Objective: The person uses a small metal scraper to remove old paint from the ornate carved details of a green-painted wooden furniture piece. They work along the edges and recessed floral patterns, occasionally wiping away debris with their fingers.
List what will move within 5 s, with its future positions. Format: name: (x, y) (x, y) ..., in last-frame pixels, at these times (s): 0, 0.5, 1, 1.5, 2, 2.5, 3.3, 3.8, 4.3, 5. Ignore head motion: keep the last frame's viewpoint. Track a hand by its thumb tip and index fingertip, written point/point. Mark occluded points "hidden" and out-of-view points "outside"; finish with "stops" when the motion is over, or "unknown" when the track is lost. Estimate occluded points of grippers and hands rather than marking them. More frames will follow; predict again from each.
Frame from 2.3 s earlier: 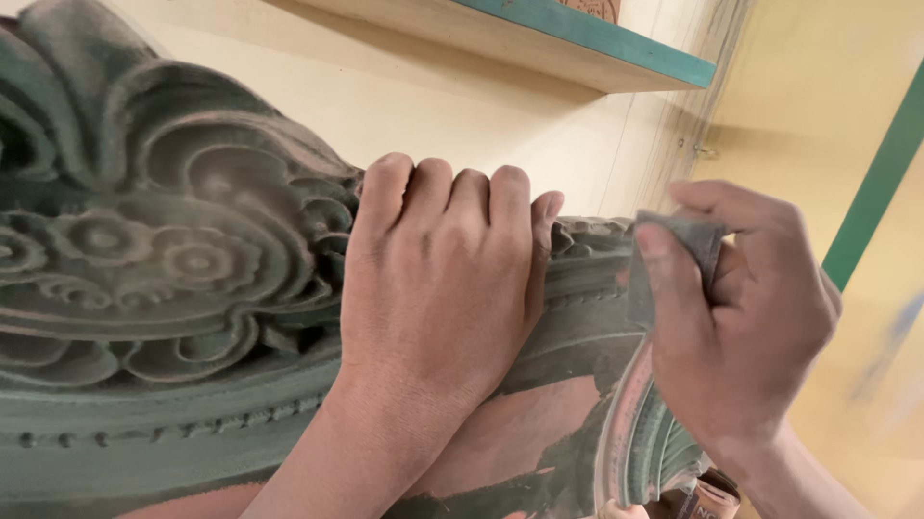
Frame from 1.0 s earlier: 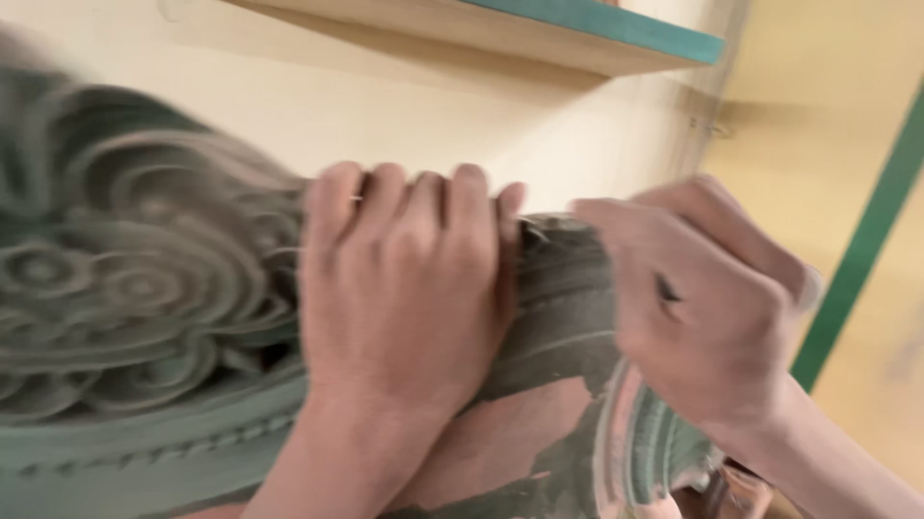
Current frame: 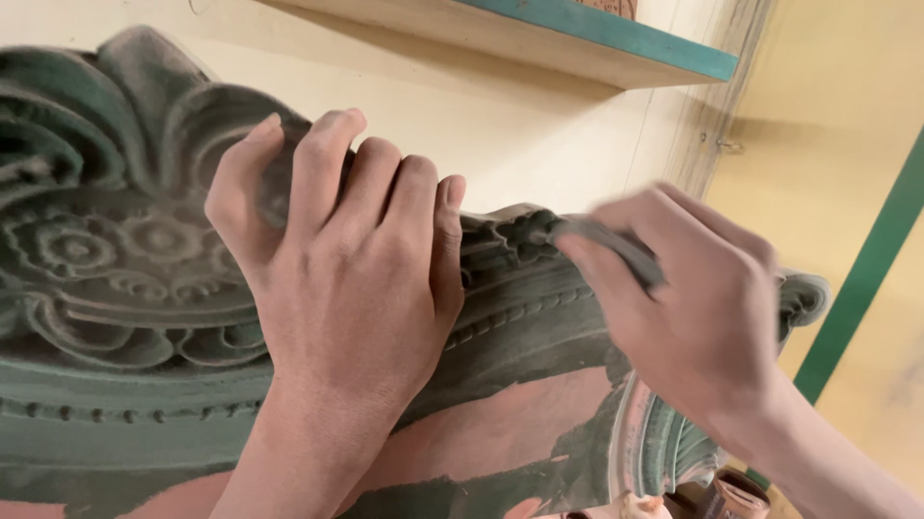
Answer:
folded grey sandpaper piece: (614, 248) (566, 209) (567, 257) (566, 264) (579, 279) (575, 250) (552, 232) (553, 247) hidden hidden
left hand: (430, 191)/(405, 201) (433, 194)/(396, 203) (426, 196)/(381, 193) (428, 208)/(376, 198) (445, 216)/(387, 209) (455, 220)/(382, 202) (442, 214)/(376, 188) (452, 221)/(391, 194) (456, 219)/(384, 193) (448, 213)/(379, 197)
right hand: (571, 246)/(592, 246) (567, 233)/(598, 242) (536, 262)/(531, 238) (562, 292)/(560, 276) (565, 302)/(558, 281) (570, 270)/(554, 247) (596, 284)/(555, 235) (608, 269)/(567, 235) (655, 282)/(630, 255) (590, 237)/(572, 241)

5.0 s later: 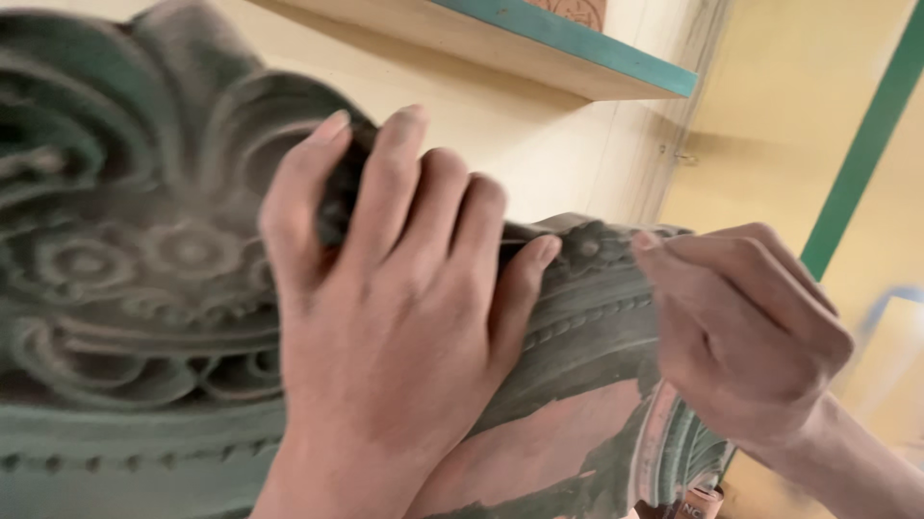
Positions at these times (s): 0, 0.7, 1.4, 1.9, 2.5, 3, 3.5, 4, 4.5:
folded grey sandpaper piece: hidden (672, 327) (622, 321) (605, 310) (628, 263) (609, 327) (577, 235) (558, 254) (663, 241)
left hand: (547, 227)/(461, 209) (550, 232)/(469, 206) (528, 224)/(452, 197) (477, 207)/(427, 195) (465, 211)/(418, 191) (468, 226)/(422, 196) (446, 235)/(419, 200) (433, 236)/(404, 196) (469, 225)/(417, 178)
right hand: (655, 250)/(643, 255) (616, 265)/(617, 271) (583, 266)/(592, 257) (564, 252)/(577, 258) (606, 262)/(605, 240) (569, 240)/(566, 260) (576, 238)/(570, 224) (564, 228)/(553, 241) (618, 225)/(626, 203)

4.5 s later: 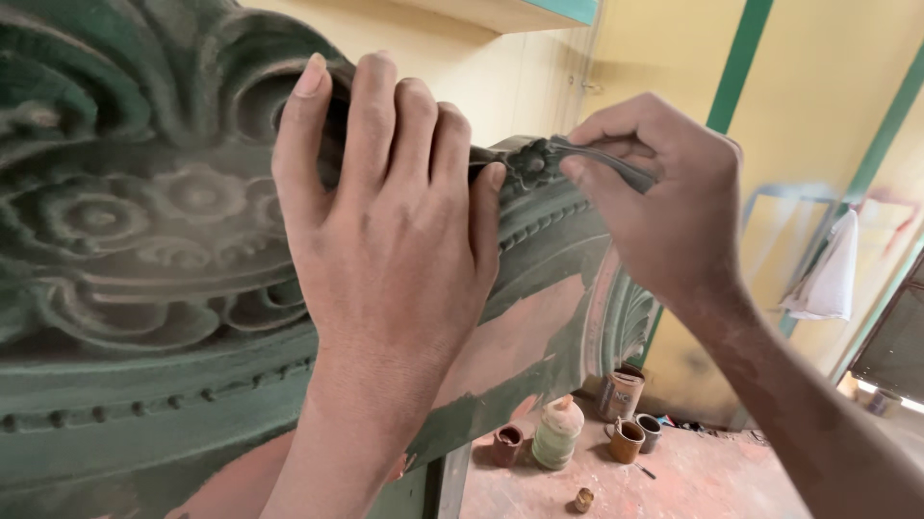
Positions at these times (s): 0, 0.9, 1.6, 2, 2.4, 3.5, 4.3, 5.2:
folded grey sandpaper piece: (609, 164) (606, 190) (580, 140) (539, 159) (540, 167) (540, 193) hidden hidden
left hand: (469, 166)/(418, 132) (485, 178)/(425, 133) (500, 171)/(433, 138) (502, 177)/(441, 131) (505, 177)/(436, 124) (632, 258)/(579, 204) (548, 158)/(553, 155) (565, 164)/(564, 164)
right hand: (574, 156)/(579, 137) (575, 149)/(563, 170) (598, 152)/(566, 150) (554, 152)/(554, 155) (563, 140)/(567, 157) (567, 205)/(553, 199) (593, 142)/(586, 135) (588, 141)/(594, 131)

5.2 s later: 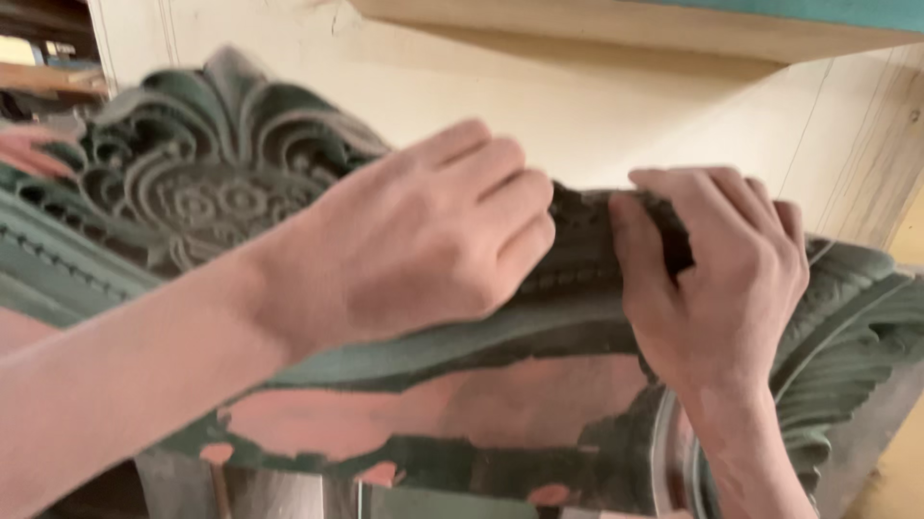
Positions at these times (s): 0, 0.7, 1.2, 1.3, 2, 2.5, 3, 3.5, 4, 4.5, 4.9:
folded grey sandpaper piece: hidden (442, 137) (474, 201) (479, 205) hidden hidden hidden (526, 181) (535, 178) (544, 176) (551, 174)
left hand: (495, 222)/(492, 221) (435, 138)/(462, 119) (441, 236)/(478, 210) (452, 235)/(490, 211) (492, 227)/(510, 212) (513, 219)/(520, 207) (505, 233)/(511, 221) (490, 211)/(487, 193) (488, 219)/(506, 199) (500, 240)/(517, 209) (543, 222)/(553, 191)
right hand: (624, 196)/(638, 183) (613, 205)/(623, 193) (616, 207)/(631, 189) (613, 209)/(629, 188) (627, 226)/(648, 187) (640, 206)/(649, 194) (637, 205)/(649, 197) (637, 213)/(648, 191) (621, 217)/(635, 189) stops

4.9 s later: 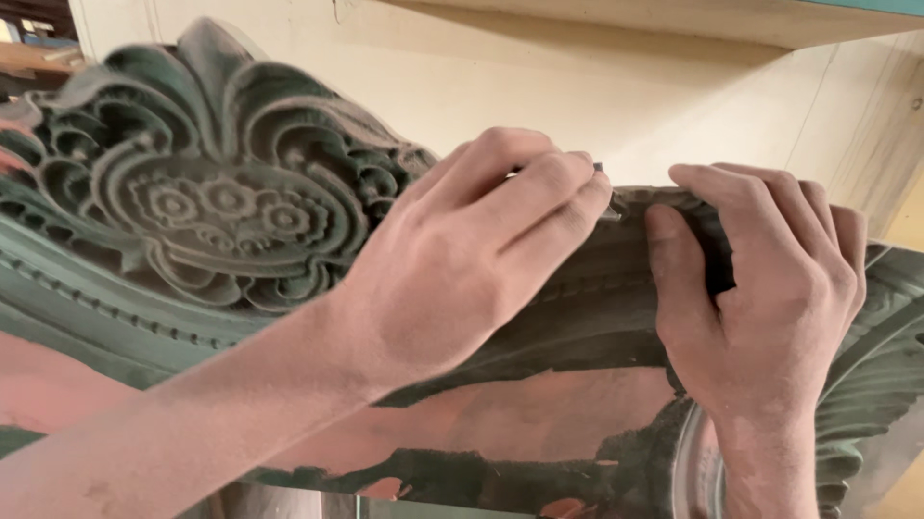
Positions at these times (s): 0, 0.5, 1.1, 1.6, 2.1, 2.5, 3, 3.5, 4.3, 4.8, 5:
folded grey sandpaper piece: (595, 170) (586, 178) (576, 187) (479, 209) (650, 194) (654, 173) (502, 233) (367, 270) (357, 188) (350, 128) (406, 145)
left hand: (585, 225)/(597, 189) (508, 283)/(533, 248) (560, 322)/(573, 217) (551, 330)/(560, 223) (715, 327)/(731, 207) (741, 302)/(763, 182) (596, 351)/(582, 232) (493, 359)/(455, 248) (463, 217)/(453, 104) (270, 167)/(327, 90) (352, 203)/(392, 137)
right hand: (665, 212)/(681, 189) (654, 213)/(681, 187) (821, 196)/(766, 151) (793, 225)/(762, 177) outside/(716, 166) (902, 156)/(776, 189) (825, 177)/(749, 201) (757, 179)/(754, 205) (754, 207)/(737, 252) (750, 207)/(711, 237) (746, 190)/(721, 224)

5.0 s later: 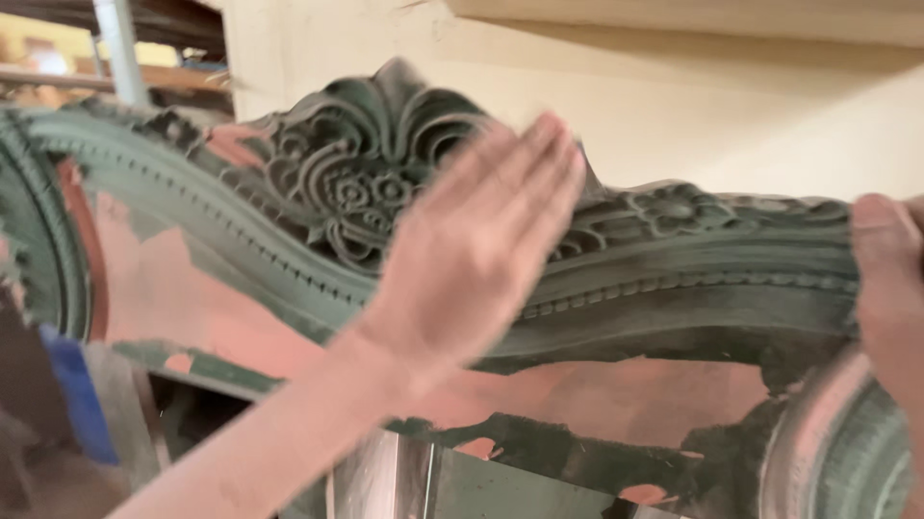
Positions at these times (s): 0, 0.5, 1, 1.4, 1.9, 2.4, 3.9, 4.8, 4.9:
folded grey sandpaper piece: (580, 166) (580, 180) (554, 216) (501, 357) (699, 211) (535, 190) (527, 134) (496, 131) (470, 195)
left hand: (532, 205)/(572, 159) (533, 197)/(569, 148) (491, 244)/(533, 201) (480, 379)/(506, 388) (452, 54)/(407, 103) (440, 67)/(410, 124) (429, 78)/(413, 97) stops
right hand: (867, 216)/(837, 246) (858, 221)/(866, 261) (853, 234)/(860, 270) (733, 429)/(707, 370) (716, 241)/(732, 192) (522, 206)/(544, 171) (506, 171)/(551, 134) (478, 157)/(526, 117) (461, 231)/(505, 193)

